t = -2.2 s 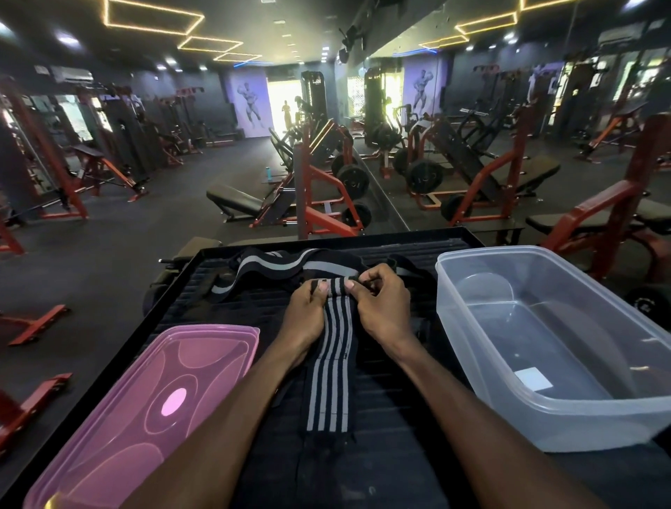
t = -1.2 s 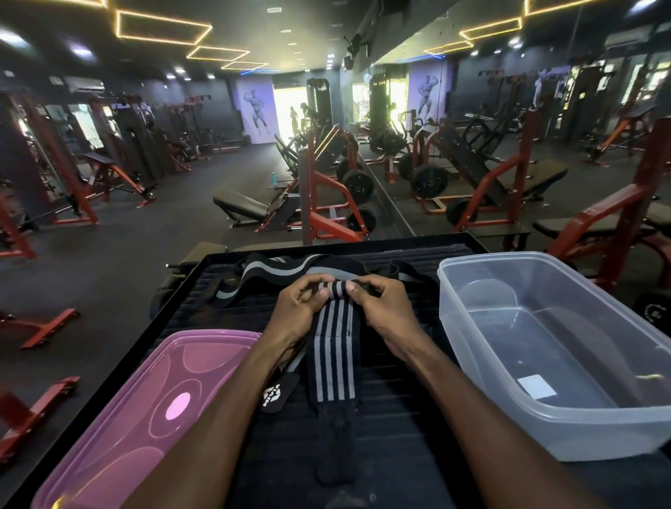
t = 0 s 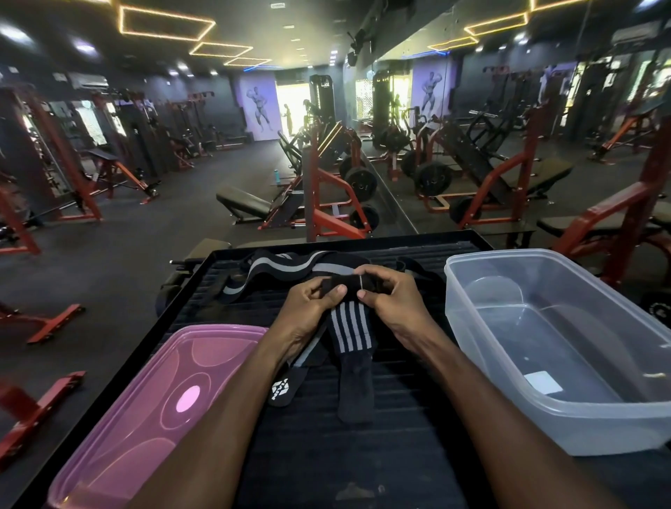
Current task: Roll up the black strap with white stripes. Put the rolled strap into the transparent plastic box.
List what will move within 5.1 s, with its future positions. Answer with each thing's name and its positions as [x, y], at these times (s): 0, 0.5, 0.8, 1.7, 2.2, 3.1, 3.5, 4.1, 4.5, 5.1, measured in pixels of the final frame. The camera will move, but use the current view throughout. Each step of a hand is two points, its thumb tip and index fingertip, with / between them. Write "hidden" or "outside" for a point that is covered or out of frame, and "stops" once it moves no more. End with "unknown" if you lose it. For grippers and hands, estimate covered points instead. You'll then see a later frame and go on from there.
black strap with white stripes: [351, 320] [352, 312] [350, 294] [347, 289] [352, 285] [352, 287] [353, 296] [386, 349] [395, 345] [395, 345]
wide black strap with one gray stripe: [338, 264] [338, 264] [338, 264] [338, 264] [338, 264] [338, 264] [338, 264] [338, 264] [338, 264] [323, 271]
black strap with two gray stripes and white logo: [298, 362] [298, 362] [298, 362] [298, 362] [298, 362] [298, 362] [298, 362] [300, 350] [288, 360] [261, 342]
left hand: [345, 290]/[346, 284] [344, 283]/[347, 284] [344, 294]/[345, 281] [341, 286]/[347, 280] [341, 282]/[349, 281] [344, 304]/[350, 278] [350, 310]/[361, 282] [321, 296]/[331, 291] [323, 302]/[317, 293] [302, 284]/[307, 296]
right hand: [357, 292]/[352, 274] [354, 293]/[350, 273] [354, 291]/[351, 277] [352, 282]/[355, 271] [351, 296]/[348, 271] [351, 294]/[353, 285] [347, 308]/[350, 288] [383, 361]/[396, 335] [359, 300]/[366, 302] [329, 284]/[334, 289]

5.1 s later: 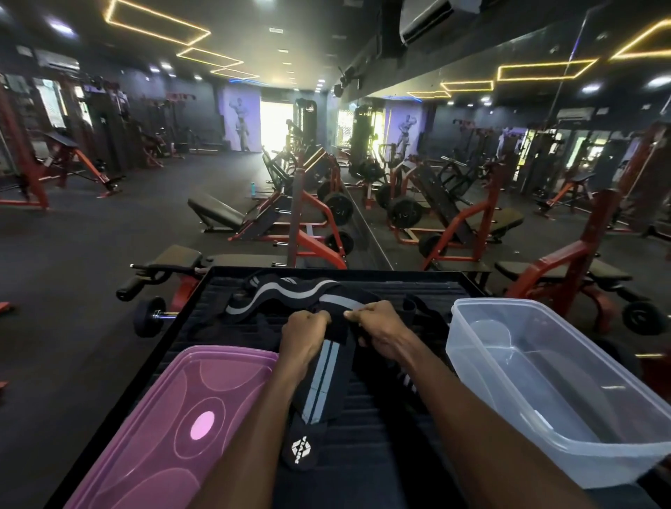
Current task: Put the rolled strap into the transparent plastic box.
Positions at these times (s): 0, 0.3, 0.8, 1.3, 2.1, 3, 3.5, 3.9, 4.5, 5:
wide black strap with one gray stripe: [344, 303] [344, 303] [352, 298] [372, 293] [364, 310] [359, 344] [366, 337] [373, 330] [363, 347] [363, 360]
black strap with two gray stripes and white logo: [322, 376] [311, 387] [317, 402] [319, 401] [314, 386] [304, 419] [304, 419] [296, 410] stops
left hand: [323, 314]/[325, 326] [316, 326]/[315, 337] [324, 326]/[332, 320] [325, 326]/[333, 324] [310, 302]/[324, 307] [321, 314]/[326, 326] [334, 307]/[345, 315] [315, 316]/[326, 312] [342, 284]/[336, 293] [325, 290]/[312, 293]
right hand: [345, 315]/[351, 321] [366, 297]/[369, 297] [367, 283]/[375, 284] [346, 250]/[354, 251] [364, 245]/[355, 244] [347, 308]/[350, 313] [362, 309]/[359, 305] [379, 292]/[356, 285] [347, 309]/[339, 315] [343, 320]/[351, 327]

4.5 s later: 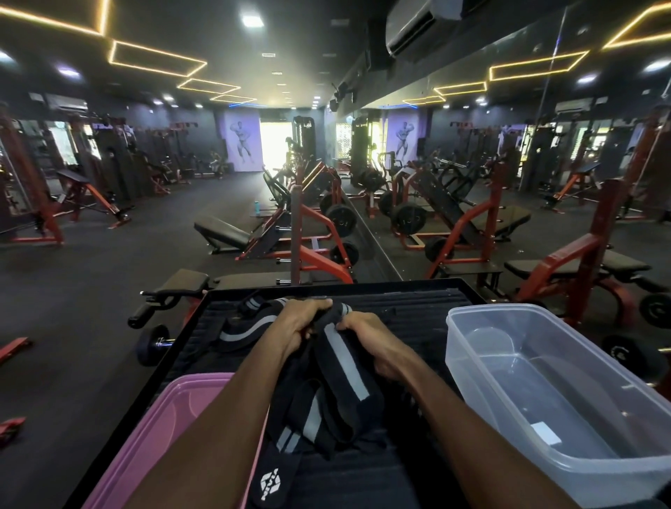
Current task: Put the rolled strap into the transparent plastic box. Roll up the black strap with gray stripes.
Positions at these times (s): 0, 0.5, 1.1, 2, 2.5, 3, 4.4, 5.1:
black strap with white stripes: [410, 406] [410, 406] [410, 406] [410, 406] [410, 406] [412, 424] [508, 346] [491, 348]
rolled black striped strap: hidden [434, 349] [426, 345] [414, 338] [501, 324] [474, 338] [477, 346] [474, 335]
wide black strap with one gray stripe: [347, 367] [344, 383] [362, 391] stops
black strap with two gray stripes and white logo: [287, 436] [286, 436] [330, 346] stops
left hand: [332, 301]/[328, 311] [317, 307]/[306, 311] [345, 291]/[351, 294] [381, 303]/[388, 306] [438, 393]/[433, 373] [417, 436]/[417, 404] [473, 319]/[473, 317] [432, 307]/[438, 309]
right hand: [336, 327]/[329, 334] [332, 339]/[339, 346] [355, 331]/[363, 347] [398, 346]/[403, 333] [479, 328]/[493, 312] [461, 353]/[468, 343] [511, 350]/[504, 329] [498, 293]/[494, 288]

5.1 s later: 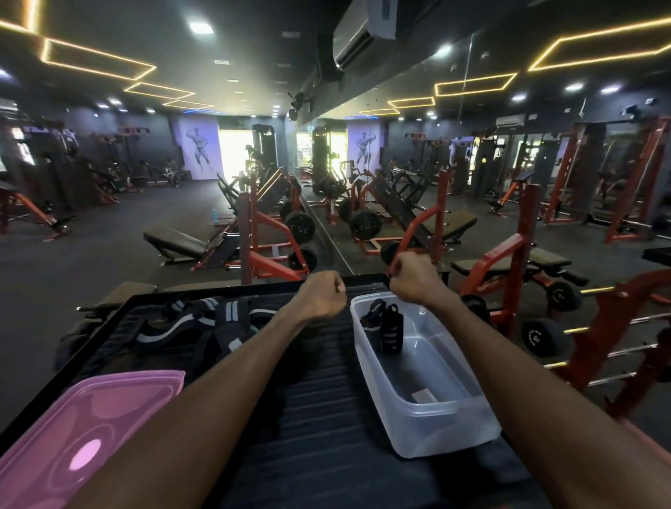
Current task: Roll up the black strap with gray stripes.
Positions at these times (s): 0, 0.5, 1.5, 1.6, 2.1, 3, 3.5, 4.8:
wide black strap with one gray stripe: [234, 344] [234, 344] [250, 367] [247, 366] [266, 342] [283, 404] [286, 423] [286, 423]
wide black strap with one gray stripe: [176, 325] [176, 325] [176, 325] [176, 325] [176, 325] [176, 325] [176, 325] [275, 278]
black strap with two gray stripes and white logo: [232, 318] [191, 421] [202, 397] [205, 398] [196, 399] [204, 377] [207, 390] [232, 379]
left hand: [333, 294]/[339, 296] [227, 319]/[221, 323] [228, 336]/[224, 337] [228, 336]/[223, 334] [242, 316]/[240, 322] [286, 339]/[270, 363] [247, 335]/[228, 318] [248, 321]/[231, 318]
right hand: [391, 279]/[388, 275] [250, 328]/[269, 339] [275, 338]/[267, 340] [273, 335]/[267, 337] [295, 302]/[290, 302] [296, 320]/[302, 313] [251, 312]/[250, 313] [309, 238]/[310, 225]

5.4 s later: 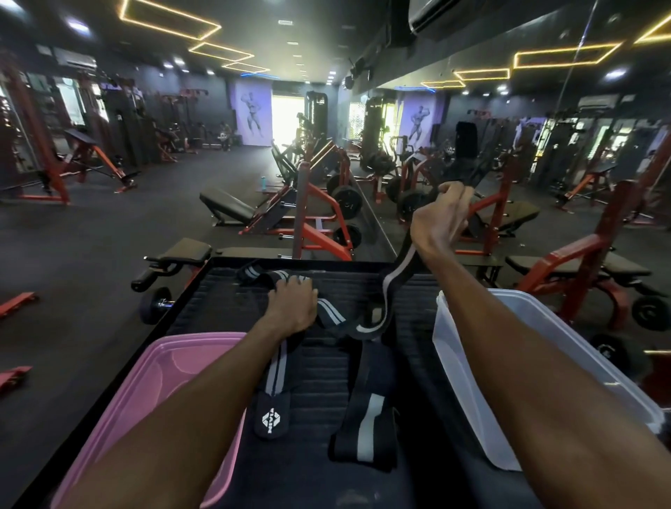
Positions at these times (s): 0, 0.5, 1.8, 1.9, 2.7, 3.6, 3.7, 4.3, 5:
wide black strap with one gray stripe: [401, 268] [365, 273] [311, 377] [291, 392] [344, 361] [348, 382] [350, 381] stops
black strap with two gray stripes and white logo: [278, 362] [314, 385] stops
left hand: [318, 287]/[309, 294] [352, 267]/[346, 282] [312, 294]/[321, 298] [322, 295]/[329, 299] [340, 265]/[350, 311] [330, 282]/[330, 299] [331, 284]/[327, 301] [333, 296]/[334, 296] [335, 306]/[338, 298]
right hand: [442, 213]/[443, 191] [396, 221]/[395, 221] [321, 319]/[329, 329] [324, 310]/[336, 313] [342, 281]/[344, 279] [336, 289]/[332, 295] [341, 282]/[336, 295] [343, 294]/[339, 296] [349, 300]/[346, 301]

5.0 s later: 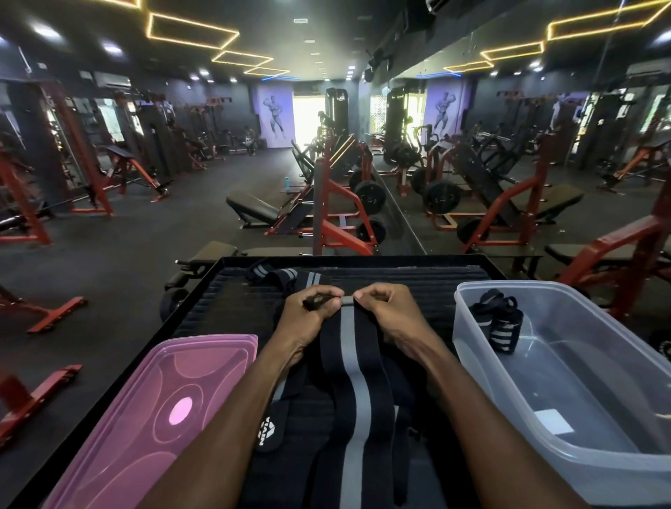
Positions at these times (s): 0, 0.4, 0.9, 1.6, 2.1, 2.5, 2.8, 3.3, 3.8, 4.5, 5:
wide black strap with one gray stripe: [359, 388] [359, 387] [360, 393] [357, 391] [355, 391] [354, 389] [350, 381] [348, 378] [344, 370] [342, 370] [347, 364]
left hand: [340, 304]/[343, 295] [340, 302]/[343, 294] [345, 304]/[346, 295] [344, 293]/[346, 291] [344, 298]/[344, 293] [348, 298]/[348, 294] [344, 301]/[345, 288] [350, 299]/[336, 286] [344, 285]/[341, 295] [337, 293]/[337, 290] [342, 292]/[342, 292]
right hand: [355, 297]/[352, 298] [356, 297]/[352, 296] [353, 295]/[351, 301] [355, 302]/[350, 294] [354, 301]/[351, 293] [357, 299]/[350, 291] [355, 292]/[352, 290] [358, 294]/[352, 289] [354, 298]/[353, 283] [357, 284]/[351, 293] [354, 287]/[349, 285]

